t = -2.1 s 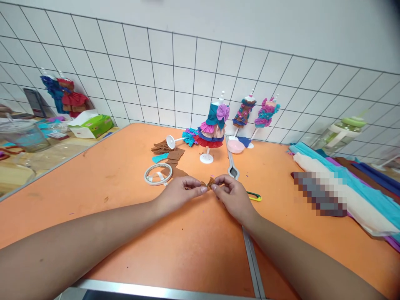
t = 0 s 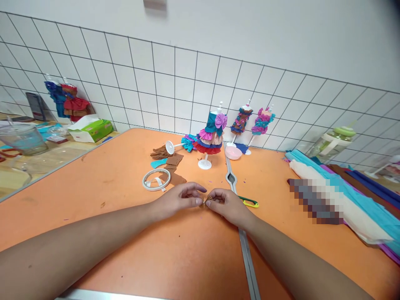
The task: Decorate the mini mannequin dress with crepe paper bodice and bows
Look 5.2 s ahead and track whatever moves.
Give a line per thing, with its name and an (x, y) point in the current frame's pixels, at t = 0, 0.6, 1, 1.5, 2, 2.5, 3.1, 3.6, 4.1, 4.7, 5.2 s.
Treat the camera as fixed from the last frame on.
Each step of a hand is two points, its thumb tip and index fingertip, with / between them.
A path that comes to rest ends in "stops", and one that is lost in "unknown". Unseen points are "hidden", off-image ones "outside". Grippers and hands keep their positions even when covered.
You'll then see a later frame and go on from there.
small brown crepe paper bow: (204, 201) (203, 200) (202, 197) (202, 193) (200, 187) (203, 193) (205, 197) stops
yellow and black thread snips: (248, 202) (248, 202) (248, 202) (232, 196) (213, 190) (208, 198) hidden hidden hidden (220, 199) (224, 199)
left hand: (203, 204)/(207, 196) (204, 202)/(200, 207) (204, 199)/(207, 195) (202, 194)/(200, 200) (201, 190)/(199, 194) (202, 195)/(201, 197) (204, 200)/(204, 202) (205, 200)/(205, 203) (205, 202)/(205, 205) (205, 197)/(202, 205) (203, 194)/(206, 203)
right hand: (206, 204)/(207, 206) (207, 202)/(202, 201) (208, 201)/(202, 203) (234, 198)/(236, 196) (212, 193)/(215, 197) (208, 198)/(212, 210) (209, 199)/(214, 210) (208, 201)/(214, 210) (209, 203)/(214, 211) (216, 200)/(218, 193) (210, 198)/(210, 201)

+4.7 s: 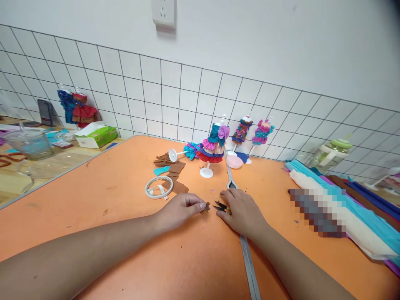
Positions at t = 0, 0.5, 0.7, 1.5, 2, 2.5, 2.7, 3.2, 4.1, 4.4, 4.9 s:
left hand: (208, 206)/(205, 215) (207, 204)/(209, 213) (207, 206)/(212, 199) (206, 206)/(206, 207) (206, 204)/(206, 202) (207, 203)/(205, 207) (208, 205)/(206, 209) (208, 205)/(207, 207) (209, 203)/(207, 205) (207, 202)/(205, 204) (211, 205)/(208, 199)
right hand: (219, 210)/(220, 202) (213, 208)/(212, 211) (214, 207)/(213, 209) (208, 214)/(207, 210) (211, 206)/(213, 210) (211, 202)/(212, 206) (208, 206)/(210, 207) (210, 202)/(212, 205) (208, 202)/(212, 206) (213, 198)/(210, 203) (212, 202)/(212, 204)

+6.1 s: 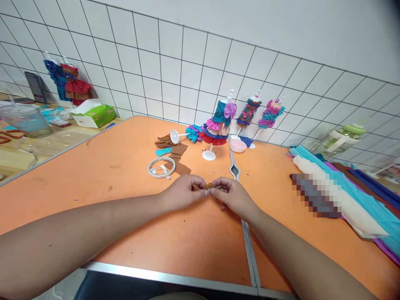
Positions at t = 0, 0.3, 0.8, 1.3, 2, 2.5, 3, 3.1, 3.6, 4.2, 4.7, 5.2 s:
small brown crepe paper bow: (210, 187) (208, 192) (212, 191) (210, 183) (218, 168) (228, 111) (219, 118) (218, 119) (219, 120) (219, 121) (218, 119) (221, 119)
left hand: (212, 191)/(205, 196) (210, 196)/(206, 198) (212, 193)/(206, 197) (212, 187)/(206, 193) (207, 176)/(209, 161) (207, 95)/(206, 96) (216, 114)/(219, 112) (214, 113)/(218, 112) (215, 115)/(221, 111) (220, 120)/(218, 120) (217, 120)/(218, 112) (214, 122)/(216, 109)
right hand: (210, 190)/(212, 189) (210, 191)/(211, 192) (212, 185)/(214, 189) (210, 186)/(211, 186) (221, 165)/(221, 170) (231, 110)/(230, 117) (223, 117)/(222, 120) (223, 117)/(222, 121) (223, 118)/(220, 122) (222, 119)/(221, 125) (222, 119)/(221, 126) (224, 118)/(225, 128)

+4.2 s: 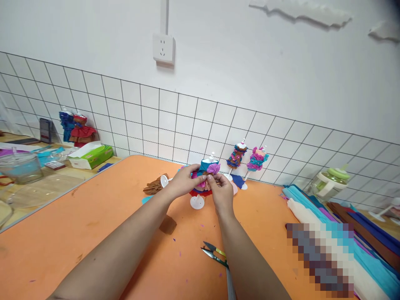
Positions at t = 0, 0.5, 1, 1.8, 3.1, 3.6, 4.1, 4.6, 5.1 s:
white tape roll: (148, 227) (148, 227) (148, 227) (148, 227) (148, 227) (148, 227) (147, 226) (147, 225) (159, 233)
left hand: (207, 177)/(207, 174) (204, 177)/(207, 166) (202, 178)/(205, 163) (206, 177)/(208, 168) (195, 179)/(200, 176) (198, 187)/(203, 187) (174, 219)/(176, 222) (146, 245)/(141, 237) (152, 250)/(150, 255)
right hand: (209, 175)/(210, 179) (209, 175)/(209, 180) (211, 175)/(213, 183) (209, 176)/(210, 181) (217, 181)/(221, 181) (206, 185)/(215, 184) (211, 209)/(211, 201) (229, 244)/(223, 242) (191, 276)/(185, 247)

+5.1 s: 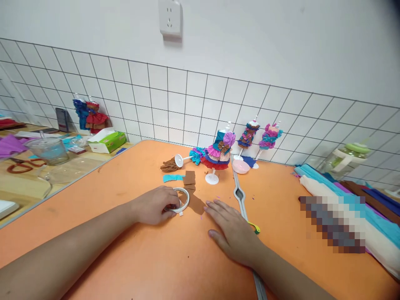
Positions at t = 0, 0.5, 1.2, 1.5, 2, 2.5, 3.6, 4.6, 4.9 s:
white tape roll: (179, 199) (190, 199) (206, 206) (203, 205) (205, 208) (207, 212) (201, 209) (204, 210) (207, 212)
brown crepe paper rectangle: (197, 204) (205, 204) (211, 207) (213, 208) (214, 218) (216, 230) (214, 229) (212, 220) (212, 224)
left hand: (175, 211)/(174, 215) (187, 210)/(193, 209) (217, 228)/(219, 201) (214, 220)/(213, 198) (207, 225)/(209, 224) (212, 226)/(208, 233) (207, 218)/(206, 227) (207, 219)/(208, 222) (211, 223)/(210, 228)
right hand: (213, 230)/(205, 209) (212, 225)/(207, 210) (218, 213)/(218, 218) (215, 217)/(214, 223) (219, 218)/(217, 222) (222, 218)/(222, 222) (224, 220)/(219, 221) (223, 228)/(213, 214) (225, 224)/(215, 224)

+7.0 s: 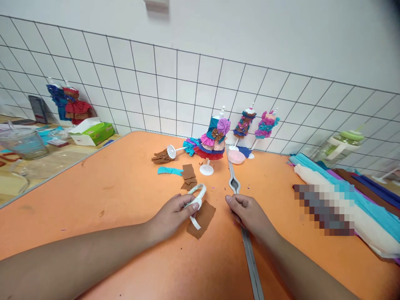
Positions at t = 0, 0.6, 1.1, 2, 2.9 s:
yellow and black thread snips: (222, 205) (227, 203) (236, 211) (225, 198) (216, 202)
right hand: (225, 198)/(233, 211) (223, 204)/(224, 187) (231, 190)/(228, 205) (224, 204)/(216, 190) (222, 203)/(216, 214)

